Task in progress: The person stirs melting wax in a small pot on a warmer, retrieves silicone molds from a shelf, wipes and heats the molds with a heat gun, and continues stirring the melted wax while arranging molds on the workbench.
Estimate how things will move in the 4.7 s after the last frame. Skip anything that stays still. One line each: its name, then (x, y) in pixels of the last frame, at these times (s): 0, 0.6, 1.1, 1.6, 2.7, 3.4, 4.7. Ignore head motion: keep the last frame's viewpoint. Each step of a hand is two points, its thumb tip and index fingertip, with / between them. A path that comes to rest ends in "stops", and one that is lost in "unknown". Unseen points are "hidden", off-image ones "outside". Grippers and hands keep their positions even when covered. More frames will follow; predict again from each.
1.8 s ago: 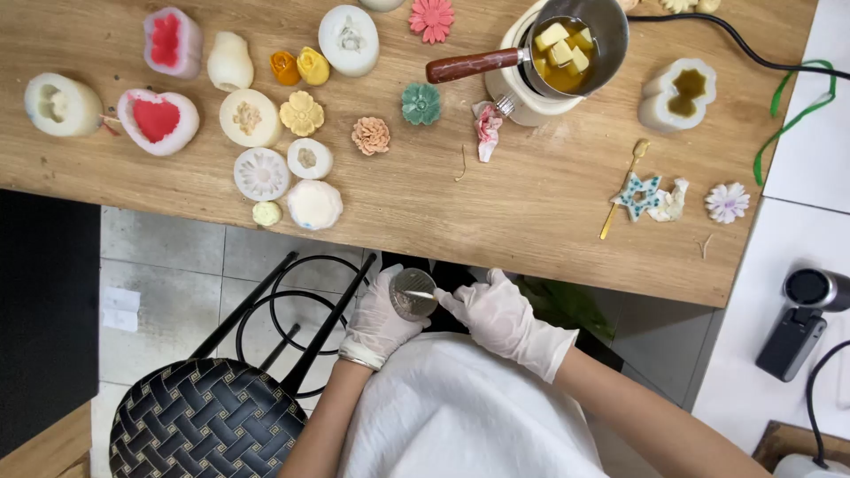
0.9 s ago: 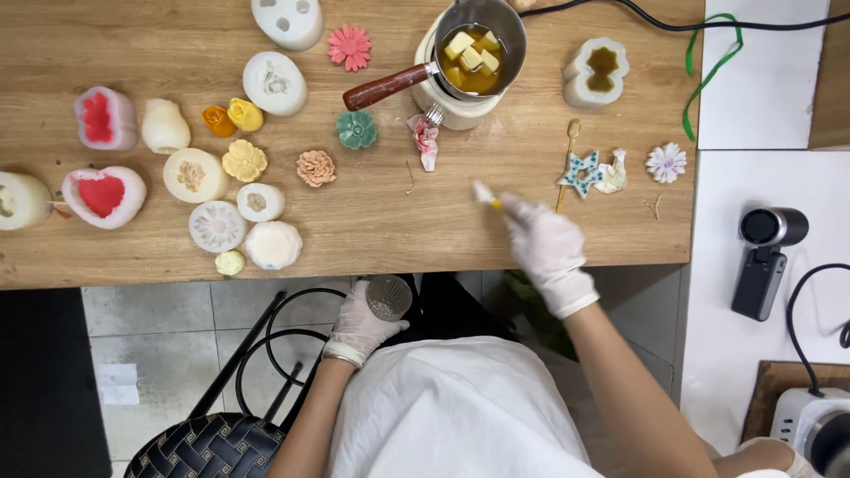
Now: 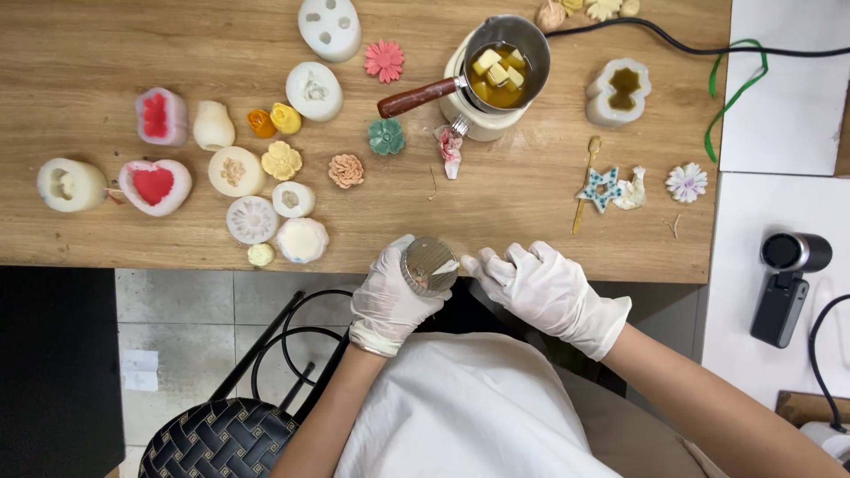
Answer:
clear glass cup with wax scraps: (429, 266) (436, 230) (444, 222) (467, 227) (442, 206) stops
yellow sculpting tool with white tips: (458, 264) (447, 229) (500, 209) (484, 181) stops
long gold spoon: (586, 185) (586, 185) (586, 185) (586, 185) (611, 111) (488, 16) (477, 26)
small steel pot with wooden handle: (505, 64) (505, 64) (505, 64) (505, 64) (505, 64) (505, 64) (452, 11)
left hand: (448, 292)/(409, 237) (443, 260)/(411, 196) (448, 246)/(424, 180) (457, 257)/(446, 176) (356, 229)/(355, 207) (336, 225)/(338, 210) (340, 220)/(342, 207)
right hand: (494, 283)/(467, 256) (521, 248)/(473, 218) (553, 246)/(522, 220) (520, 229)/(531, 210) (647, 135)/(653, 125) (500, 4)/(503, 4) (492, 49)/(491, 37)

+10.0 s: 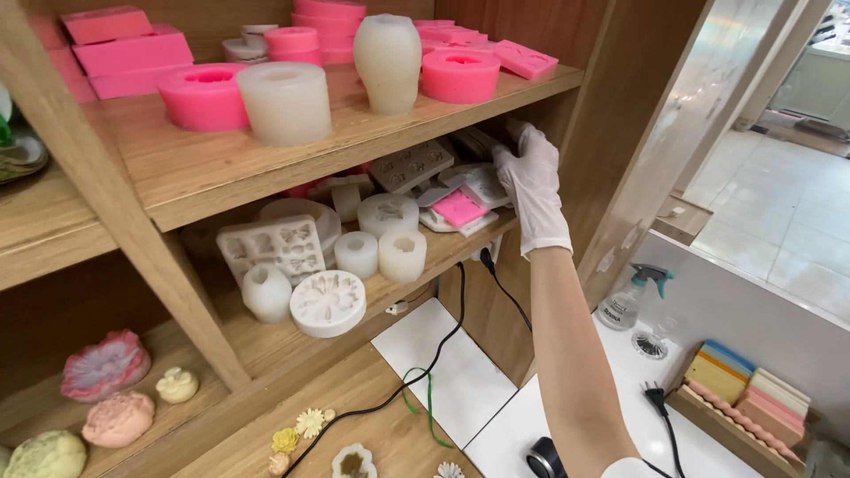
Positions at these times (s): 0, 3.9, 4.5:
gray rectangular silicone mold: hidden (398, 278) (393, 337)
right hand: (502, 144)/(515, 119) (430, 287)/(431, 286) (515, 236)/(519, 223)

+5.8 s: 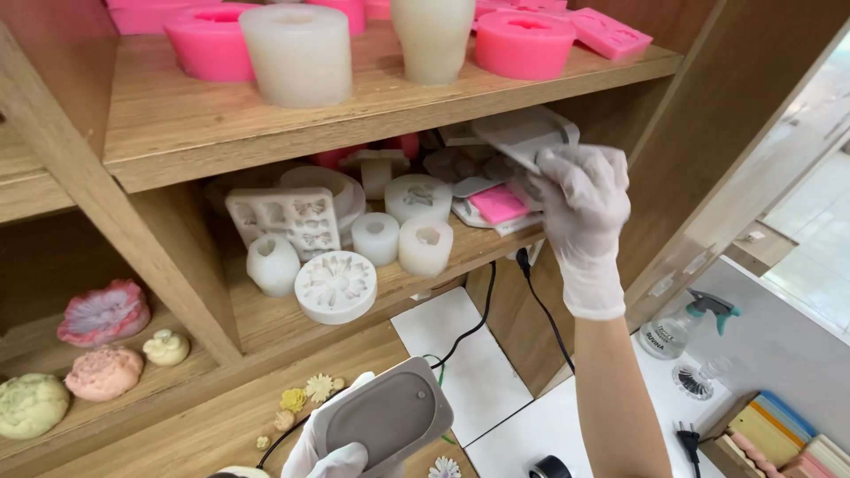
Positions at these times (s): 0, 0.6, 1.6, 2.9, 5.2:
gray rectangular silicone mold: (381, 417) outside outside outside outside
gray rectangular silicone mold: (526, 135) (408, 358) outside outside hidden
left hand: (355, 439)/(360, 381) outside/(324, 454) outside outside unknown
right hand: (532, 169)/(542, 158) (448, 357)/(446, 365) outside outside unknown

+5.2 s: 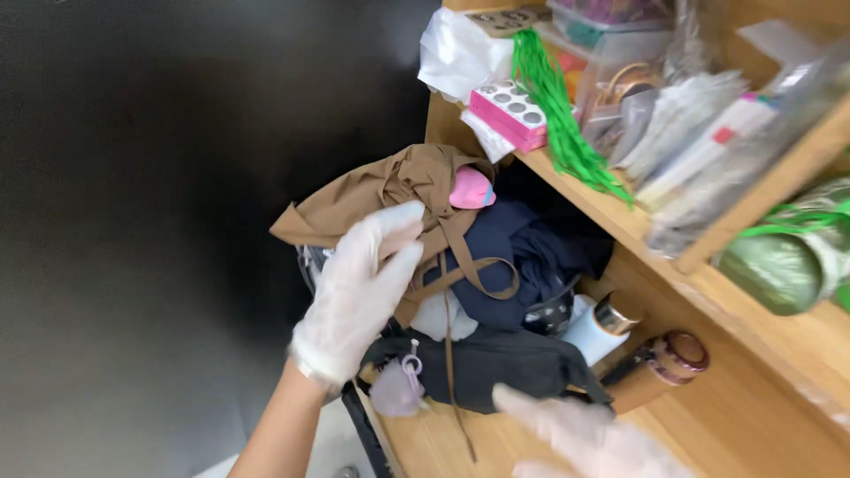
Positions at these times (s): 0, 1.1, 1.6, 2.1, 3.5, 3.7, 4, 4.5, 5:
white paper tissue: (452, 53) (345, 92) (477, 391) outside hidden hidden hidden hidden hidden
left hand: (421, 257)/(416, 216) (346, 185)/(349, 188) (426, 434)/(445, 417) outside unknown

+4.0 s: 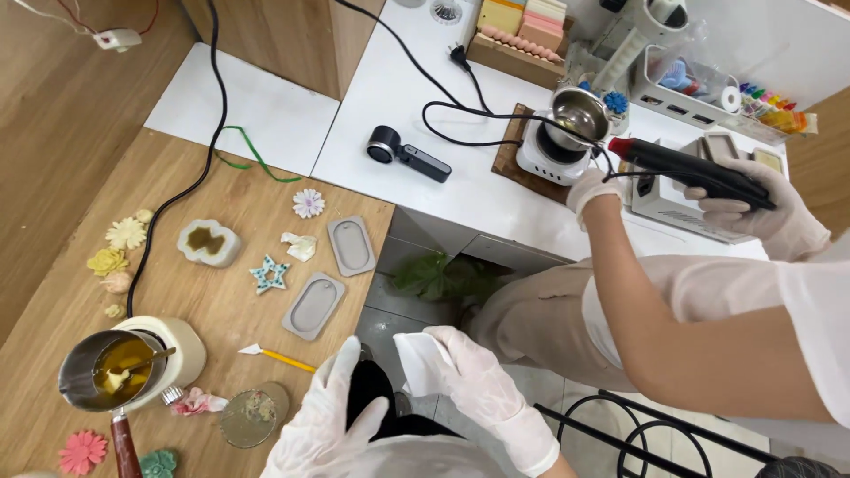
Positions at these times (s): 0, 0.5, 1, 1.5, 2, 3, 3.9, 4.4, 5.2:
gray rectangular silicone mold: (352, 246) (352, 246) (352, 246) (348, 213) (333, 153) (350, 243) stops
white paper tissue: (421, 362) (366, 308) (313, 365) (305, 336) (296, 305) (322, 328) (267, 320) (295, 355) outside
left hand: (379, 407)/(349, 339) (370, 358)/(356, 315) (302, 376)/(293, 387) unknown
right hand: (437, 366)/(427, 332) (385, 320)/(378, 318) (371, 233)/(375, 220) (362, 212)/(365, 188) (349, 155)/(356, 131) (338, 283)/(337, 267) (303, 270)/(284, 272) (319, 314)/(314, 309) (151, 396)/(126, 365)

